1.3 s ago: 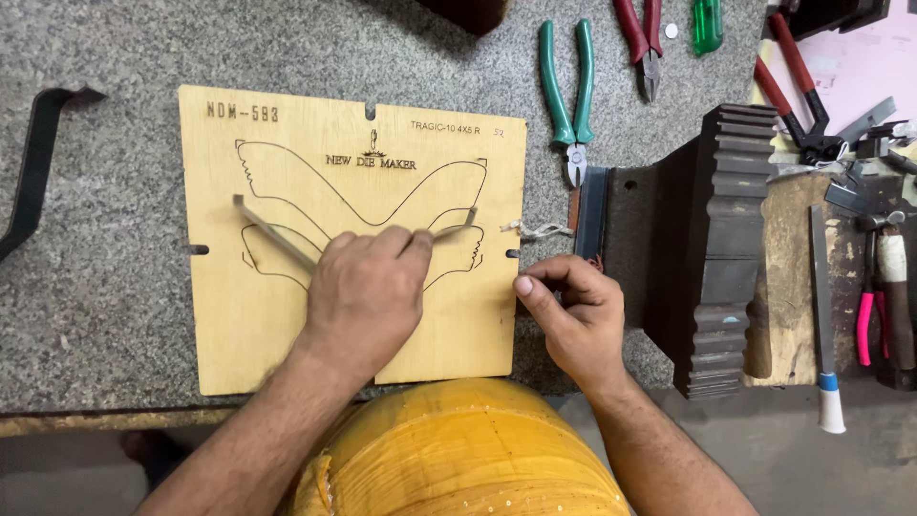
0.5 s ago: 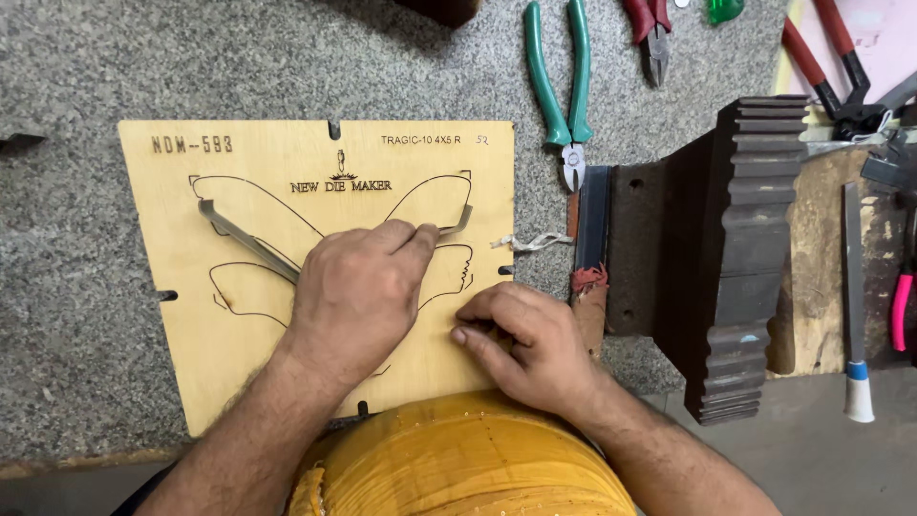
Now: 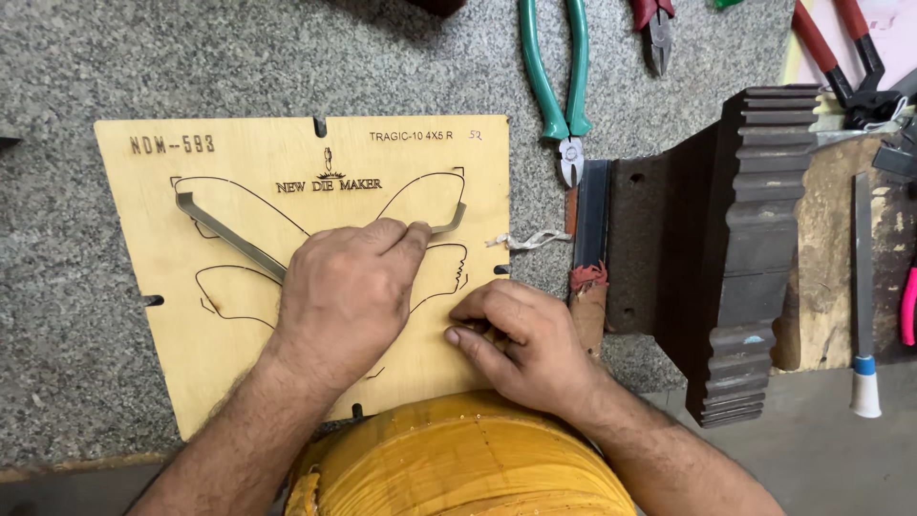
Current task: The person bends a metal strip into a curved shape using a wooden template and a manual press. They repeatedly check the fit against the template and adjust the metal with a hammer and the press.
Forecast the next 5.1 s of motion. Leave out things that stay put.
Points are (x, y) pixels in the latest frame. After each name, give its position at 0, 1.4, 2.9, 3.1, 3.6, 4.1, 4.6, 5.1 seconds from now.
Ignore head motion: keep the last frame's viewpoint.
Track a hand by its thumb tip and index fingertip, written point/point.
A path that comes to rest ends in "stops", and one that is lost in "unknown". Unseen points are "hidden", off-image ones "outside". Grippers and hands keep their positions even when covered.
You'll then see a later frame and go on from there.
bent steel strip: (284, 275) (292, 280) (765, 349) (797, 307) (808, 242) (822, 252) (839, 248) (825, 235)
cross-peen hammer with wooden handle: hidden hidden (758, 210) (762, 205) outside outside outside (836, 514)
left hand: (404, 259)/(421, 228) (409, 267)/(425, 231) (773, 424)/(751, 381) (790, 384)/(775, 350) (793, 349)/(777, 303) (805, 345)/(795, 313) (814, 346)/(805, 316) (799, 339)/(776, 312)
right hand: (452, 335)/(460, 318) (460, 333)/(466, 317) (752, 305)/(795, 295) (761, 306)/(801, 289) outside outside outside outside

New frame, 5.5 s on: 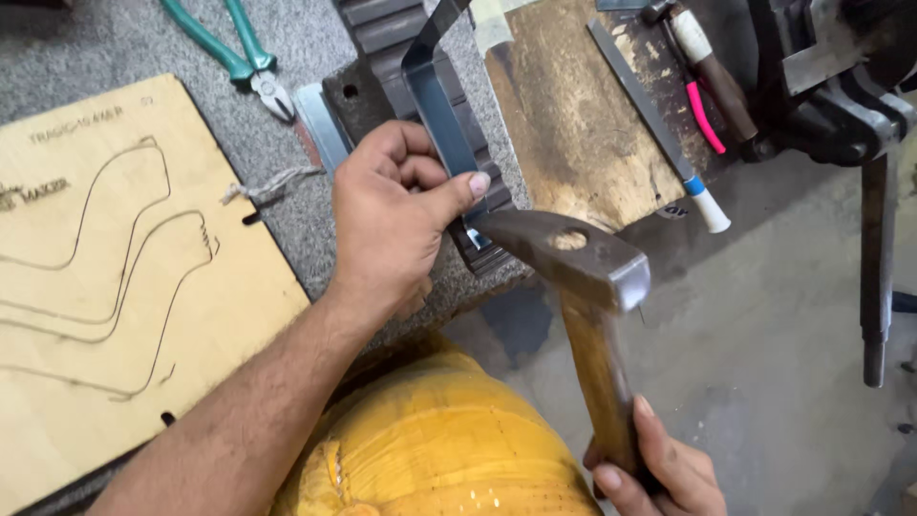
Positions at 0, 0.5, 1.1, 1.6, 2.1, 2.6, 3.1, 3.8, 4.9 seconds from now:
bent steel strip: (423, 79) (238, 163) outside (2, 300) outside outside outside (0, 286) (186, 266)
cross-peen hammer with wooden handle: (593, 337) (617, 223) (452, 23) stops
left hand: (478, 173)/(454, 151) (338, 247)/(312, 221) (125, 336)/(102, 299) (135, 244)/(144, 217) (134, 250)/(145, 214) (135, 244)/(143, 209) (138, 242)/(143, 208) (136, 247)/(145, 211) (18, 287)/(12, 185)
right hand: (603, 463)/(646, 402) (613, 313)/(647, 257) (524, 245)/(535, 231) (214, 343)/(205, 329) (222, 339)/(207, 317) (224, 336)/(213, 313) (225, 332)/(212, 313) (228, 332)/(216, 312) (367, 205)/(374, 185)

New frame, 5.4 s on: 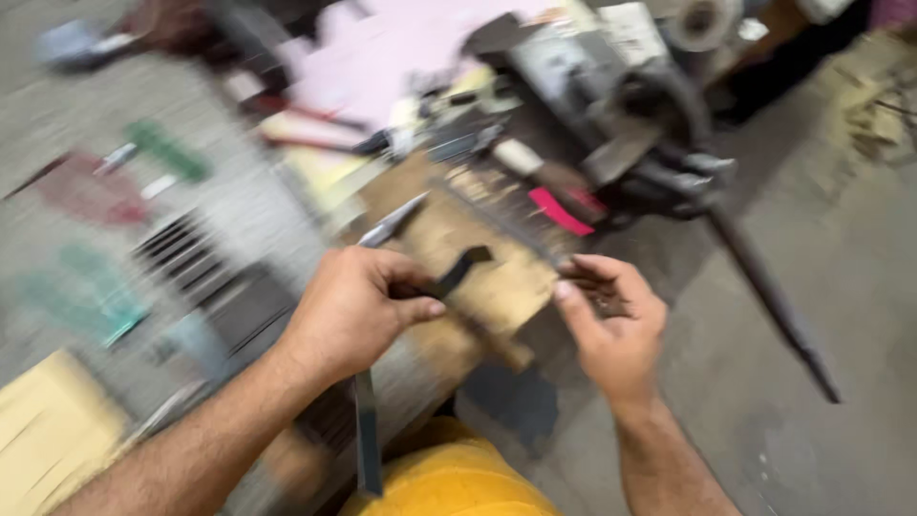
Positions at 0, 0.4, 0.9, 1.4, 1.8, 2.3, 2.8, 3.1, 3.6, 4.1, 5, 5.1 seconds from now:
bent steel strip: (375, 337) (526, 116) (535, 109) (538, 110) (537, 110) (546, 108) (551, 105) (549, 106) (545, 110) (545, 113) (327, 514) outside
long steel lever of the manual press: (771, 301) (753, 295) (791, 314) (809, 317) (791, 311) (800, 309) (799, 313) (805, 308) (811, 314) (787, 327) (721, 299) hidden
left hand: (434, 314)/(432, 286) (520, 118)/(525, 115) (528, 112)/(530, 110) (515, 114)/(535, 103) (512, 127)/(534, 114) (511, 136)/(543, 113) (512, 131)/(545, 113) (522, 127)/(546, 110) (533, 118)/(548, 105) (532, 119)/(535, 121) (355, 420)/(367, 388) (288, 480)/(315, 456)
right hand: (564, 292)/(578, 263) (713, 293)/(744, 299) (752, 309)/(771, 319) (769, 310)/(770, 316) (766, 321)/(768, 323) (773, 321)/(777, 322) (776, 322)/(783, 327) (772, 317)/(777, 319) (773, 317)/(777, 318) (756, 326)/(758, 325) (396, 360)/(385, 352) (316, 442)/(300, 442)

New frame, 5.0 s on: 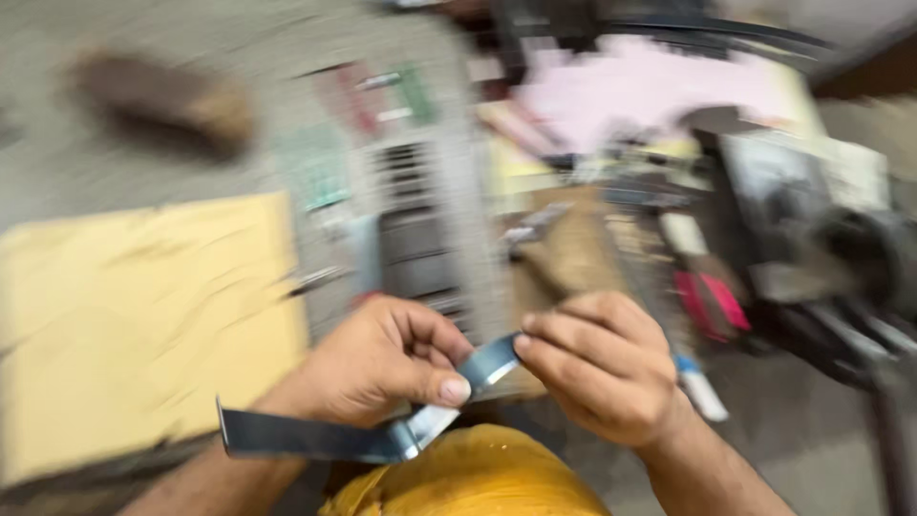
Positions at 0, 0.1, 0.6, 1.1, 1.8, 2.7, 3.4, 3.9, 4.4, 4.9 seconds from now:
bent steel strip: (401, 441) (313, 496) (198, 344) (191, 305) (187, 318) (189, 317) (189, 317) (195, 274) (365, 252) (445, 199)
cross-peen hammer with wooden handle: (552, 258) (552, 258) (552, 258) (552, 258) (552, 258) (552, 258) (552, 258) (552, 258) (552, 258) (588, 284)
left hand: (452, 384)/(467, 367) (369, 402)/(391, 399) (210, 378)/(201, 354) (260, 285)/(271, 275) (265, 295)/(270, 274) (265, 295)/(269, 272) (268, 294)/(272, 275) (261, 308)/(273, 279) (399, 319)/(401, 304) (467, 271)/(454, 246)
right hand: (519, 351)/(524, 336) (423, 379)/(421, 369) (277, 317)/(276, 284) (303, 341)/(304, 329) (305, 342)/(307, 330) (308, 339)/(309, 328) (305, 339)/(310, 327) (319, 313)/(327, 285) (442, 355)/(433, 348) (593, 333)/(620, 305)

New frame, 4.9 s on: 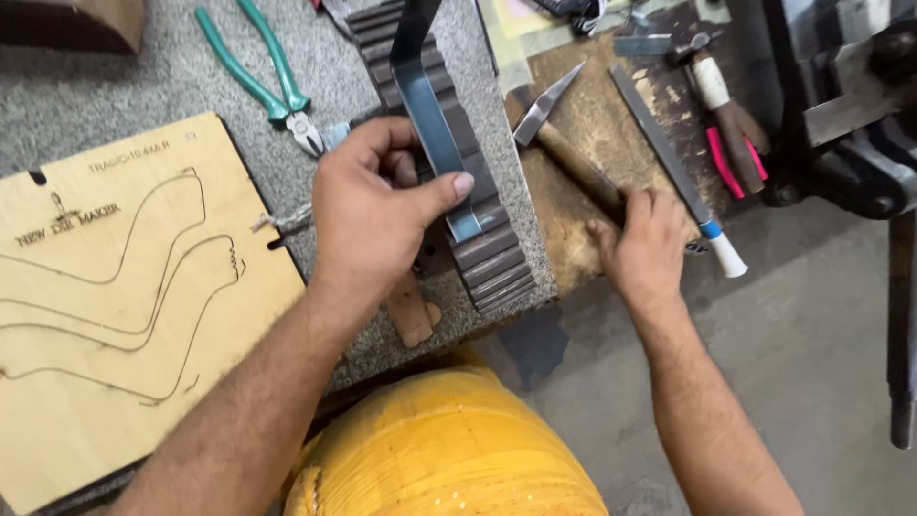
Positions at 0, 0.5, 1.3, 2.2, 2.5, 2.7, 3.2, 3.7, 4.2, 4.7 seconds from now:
bent steel strip: (413, 79) (407, 74) (436, 78) (434, 81) (365, 151) (310, 185) (172, 271) (64, 338) (85, 308) (81, 296)
cross-peen hammer with wooden handle: (585, 172) (597, 170) (588, 319) (621, 302) (587, 213) (552, 170) (592, 188) stops
left hand: (461, 187)/(435, 151) (461, 180)/(434, 149) (480, 169)/(455, 139) (475, 168)/(452, 132) (399, 178)/(383, 136) (358, 184)/(338, 149) (274, 225)/(273, 200) (183, 295)/(190, 290) (196, 250)/(198, 247) (205, 249)/(204, 227)
right hand: (592, 229)/(624, 194) (610, 236)/(628, 230) (589, 417)/(628, 363) (605, 403)/(643, 342) (599, 285)/(624, 239) (588, 244)/(596, 192) (508, 305)/(520, 275) (380, 355)/(374, 336) (273, 318)/(269, 301) (272, 304)/(271, 292)

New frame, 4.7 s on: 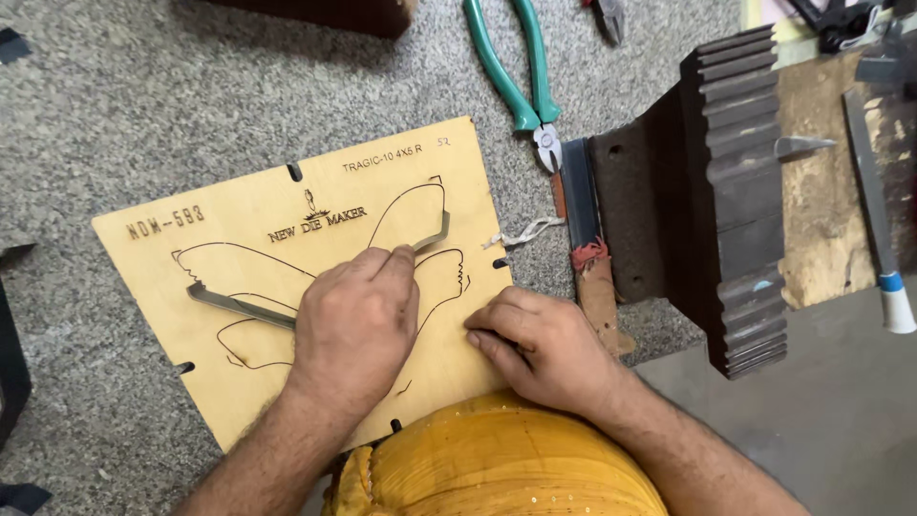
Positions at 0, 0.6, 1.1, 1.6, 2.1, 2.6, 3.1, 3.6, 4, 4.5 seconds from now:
bent steel strip: (294, 324) (297, 319) (283, 319) (354, 352) (277, 323) (270, 322) (393, 415) (331, 403) (298, 343) (304, 330)
left hand: (408, 278)/(407, 253) (408, 273)/(406, 256) (407, 278)/(396, 241) (318, 359)/(294, 322) (386, 326)/(385, 287) (372, 335)/(377, 299) (420, 413)/(410, 373) (435, 425)/(441, 385) (392, 336)/(395, 297) (391, 327)/(398, 286)
right hand: (474, 342)/(471, 328) (468, 277)/(465, 246) (446, 236)/(429, 227) (441, 244)/(429, 237) (438, 242)/(430, 235) (425, 267)/(409, 243) (492, 303)/(438, 309) (490, 308)/(456, 331) (505, 262)/(503, 230) (473, 250)/(453, 218)

